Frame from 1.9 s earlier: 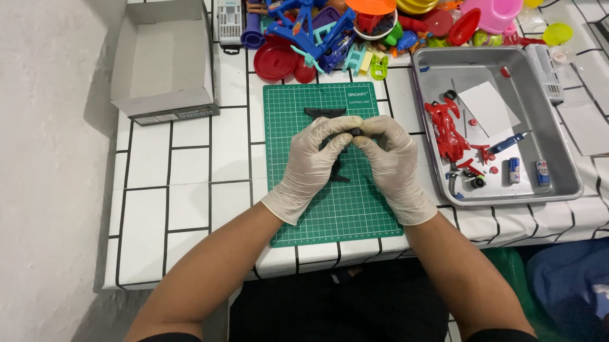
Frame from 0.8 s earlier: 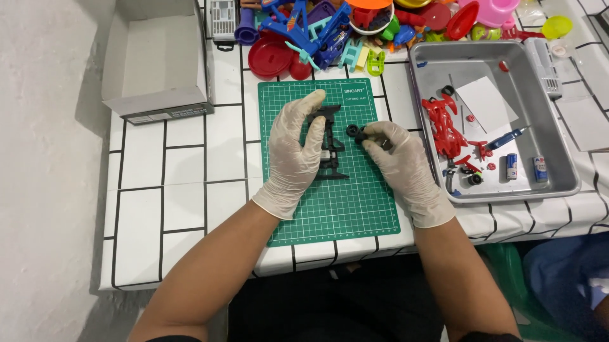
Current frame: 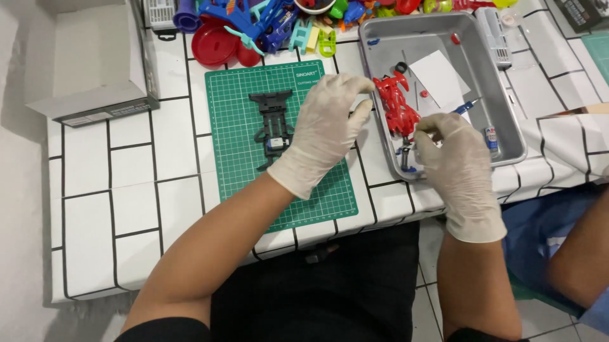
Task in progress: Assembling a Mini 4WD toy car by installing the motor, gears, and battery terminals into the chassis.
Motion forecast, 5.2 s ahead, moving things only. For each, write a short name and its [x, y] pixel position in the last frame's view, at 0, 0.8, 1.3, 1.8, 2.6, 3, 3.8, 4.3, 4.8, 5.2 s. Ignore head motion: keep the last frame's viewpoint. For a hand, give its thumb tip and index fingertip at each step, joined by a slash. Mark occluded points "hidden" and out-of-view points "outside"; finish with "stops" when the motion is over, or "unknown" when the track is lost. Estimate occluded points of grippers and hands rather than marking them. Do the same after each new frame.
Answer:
black rubber tire: [401, 67] [402, 72] [402, 75] [276, 103] [281, 122] [284, 124] [285, 119] [284, 115] [322, 120] [321, 125]
black wheel rim: [428, 152] [438, 148] [407, 96] [278, 106] [283, 121] [286, 123] [286, 119] [284, 115] [321, 120] [321, 125]
left hand: [370, 102]/[373, 90] [398, 69]/[409, 62] [398, 67]/[410, 59] [276, 106]/[279, 87] [278, 123]/[278, 97] [279, 127]/[281, 101] [277, 116]/[279, 95] [280, 114]/[272, 83] [256, 106]/[260, 95] [256, 105]/[258, 95]
right hand: [420, 135]/[419, 128] [431, 153]/[434, 145] [398, 102]/[417, 83] [278, 112]/[286, 98] [283, 132]/[289, 108] [286, 134]/[292, 115] [289, 129]/[294, 120] [277, 131]/[285, 104] [317, 128]/[320, 111] [321, 135]/[323, 116]

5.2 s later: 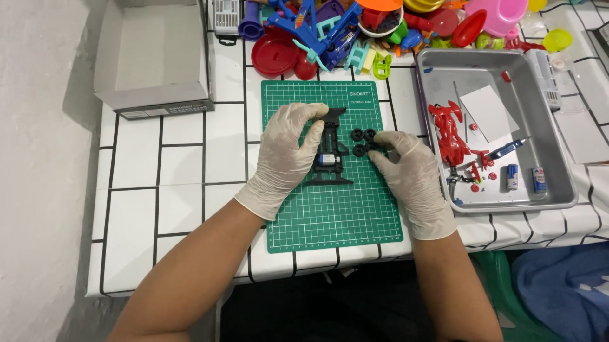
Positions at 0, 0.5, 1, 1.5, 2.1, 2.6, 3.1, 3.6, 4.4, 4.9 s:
black toy wheel with tire: [357, 135] [357, 135] [357, 135] [357, 135] [357, 135] [357, 135] [356, 138] [345, 115] [328, 125] [329, 124]
thin metal axle: [465, 128] [465, 128] [465, 128] [465, 128] hidden hidden hidden [389, 112] [340, 129] [340, 130]
left hand: [323, 121]/[327, 112] [325, 119]/[329, 108] [321, 116]/[325, 103] [319, 116]/[324, 103] [335, 126]/[339, 102] [342, 138]/[352, 118] [349, 147]/[354, 128] [348, 124]/[350, 106] [332, 133]/[333, 106] [333, 132]/[334, 105]
right hand: [370, 156]/[375, 138] [357, 159]/[357, 119] [368, 163]/[358, 122] [377, 157]/[363, 125] [474, 132]/[473, 142] [465, 133]/[476, 147] [450, 105]/[462, 83] [387, 114]/[383, 106] [354, 136]/[345, 127] [353, 136]/[345, 129]

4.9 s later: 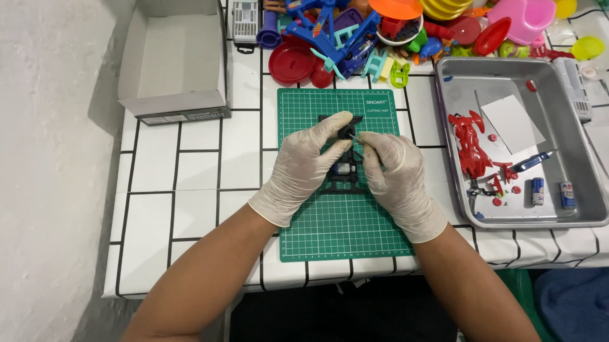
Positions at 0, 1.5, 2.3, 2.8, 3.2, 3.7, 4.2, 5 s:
black toy wheel with tire: [345, 132] [348, 144] [360, 139] [366, 146] [357, 138] hidden hidden [411, 129]
thin metal axle: [356, 138] [355, 146] [369, 133] [371, 136] [373, 139] [351, 138] [351, 136] [400, 125]
left hand: [349, 140]/[350, 113] [343, 150]/[353, 123] [364, 149]/[370, 122] [366, 149]/[375, 128] [368, 146]/[367, 115] [345, 127]/[347, 128] [344, 125]/[345, 125] [322, 119]/[324, 76]
right hand: [370, 144]/[361, 137] [366, 152]/[362, 140] [370, 147]/[385, 114] [365, 156]/[371, 135] [366, 147]/[370, 134] [355, 153]/[359, 130] [355, 156]/[360, 129] [395, 128]/[406, 119]

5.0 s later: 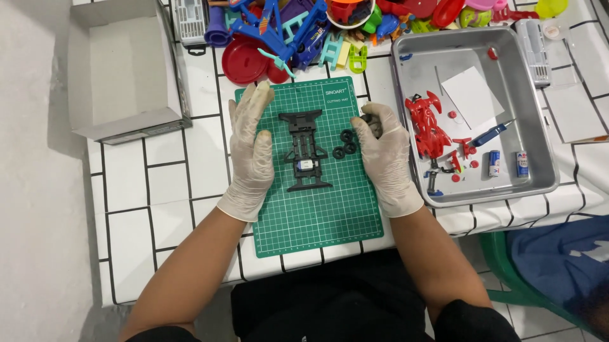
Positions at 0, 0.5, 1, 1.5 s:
black toy wheel with tire: [367, 120] [366, 125] [356, 124] [349, 125]
thin metal axle: [357, 117] [348, 109] [335, 113] [334, 114]
left hand: [266, 135]/[266, 87] [283, 161]/[260, 83] [301, 133]/[300, 114] [336, 134]/[332, 123]
right hand: [352, 120]/[362, 110] [351, 126]/[356, 114] [342, 123]/[352, 110] [450, 77]/[454, 79]

